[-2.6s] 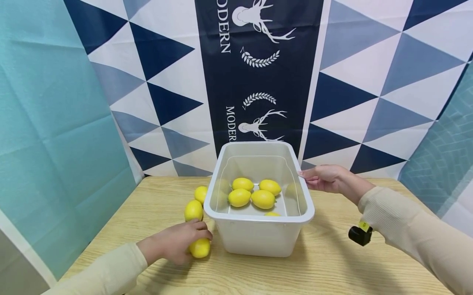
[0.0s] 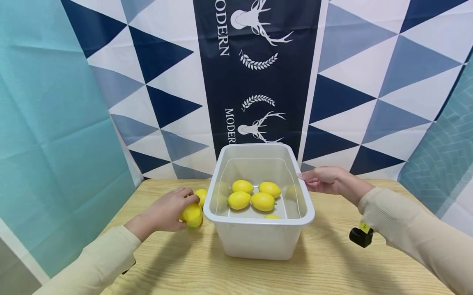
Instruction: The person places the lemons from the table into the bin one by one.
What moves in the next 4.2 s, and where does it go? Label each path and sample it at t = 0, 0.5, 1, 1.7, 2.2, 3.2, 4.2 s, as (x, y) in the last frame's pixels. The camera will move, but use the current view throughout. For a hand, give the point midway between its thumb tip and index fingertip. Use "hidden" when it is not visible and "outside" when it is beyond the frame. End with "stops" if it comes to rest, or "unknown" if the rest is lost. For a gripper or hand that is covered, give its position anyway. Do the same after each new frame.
yellow lemon: (190, 212) (189, 205) (190, 199) (190, 189) (193, 186) (204, 176) (238, 165)
left hand: (200, 213) (200, 207) (202, 201) (201, 193) (202, 191) (210, 178) (247, 167)

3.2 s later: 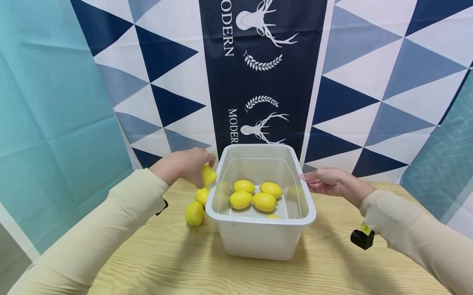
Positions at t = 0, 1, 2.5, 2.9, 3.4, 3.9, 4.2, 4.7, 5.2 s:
yellow lemon: (207, 175) (240, 165) (241, 212) stops
left hand: (213, 178) (250, 167) (236, 158) (222, 171) (208, 199) (201, 213) (199, 213) (204, 216) (207, 215)

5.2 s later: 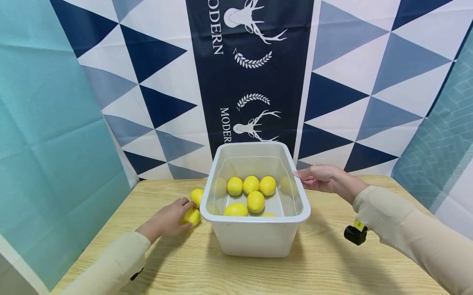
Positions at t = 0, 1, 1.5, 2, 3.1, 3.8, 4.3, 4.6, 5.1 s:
yellow lemon: (191, 216) (191, 217) (188, 220) (185, 222) (180, 220) (182, 215) (182, 210) (182, 207) (182, 201)
left hand: (202, 216) (203, 218) (201, 220) (197, 223) (193, 221) (195, 217) (194, 213) (193, 211) (193, 205)

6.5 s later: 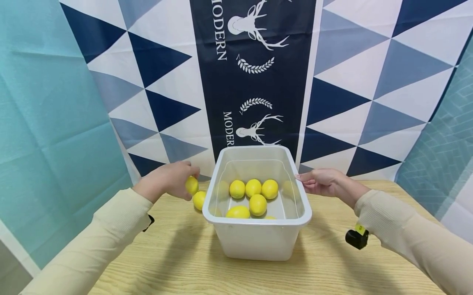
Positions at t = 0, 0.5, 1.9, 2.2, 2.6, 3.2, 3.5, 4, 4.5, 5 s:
yellow lemon: (191, 185) (197, 179) (229, 167) (237, 166) (233, 204) stops
left hand: (201, 190) (206, 183) (243, 169) (252, 168) (254, 163) (223, 159) (216, 173) (210, 198) (209, 201) (203, 203)

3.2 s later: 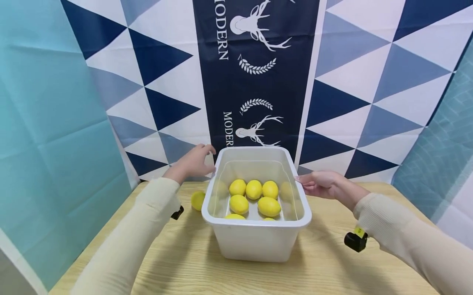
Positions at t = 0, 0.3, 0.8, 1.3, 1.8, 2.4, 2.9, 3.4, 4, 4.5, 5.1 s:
yellow lemon: (199, 201) (199, 201) (200, 201) (200, 202) (195, 204) (195, 205) (191, 212) (190, 213) (189, 207) (189, 204) (189, 195)
left hand: (223, 159) (215, 173) (209, 198) (207, 202) (202, 203) (204, 208) (199, 214) (201, 214) (200, 209) (198, 205) (197, 198)

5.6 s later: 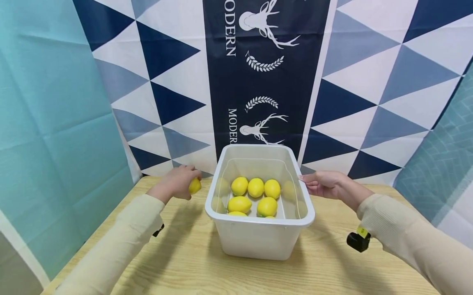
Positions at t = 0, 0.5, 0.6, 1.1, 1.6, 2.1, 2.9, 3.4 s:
yellow lemon: (194, 185) (195, 183) (195, 181) (195, 179) (199, 175) (208, 163) (236, 167) (253, 191)
left hand: (202, 189) (203, 187) (202, 186) (202, 183) (205, 179) (219, 165) (248, 170) (263, 161)

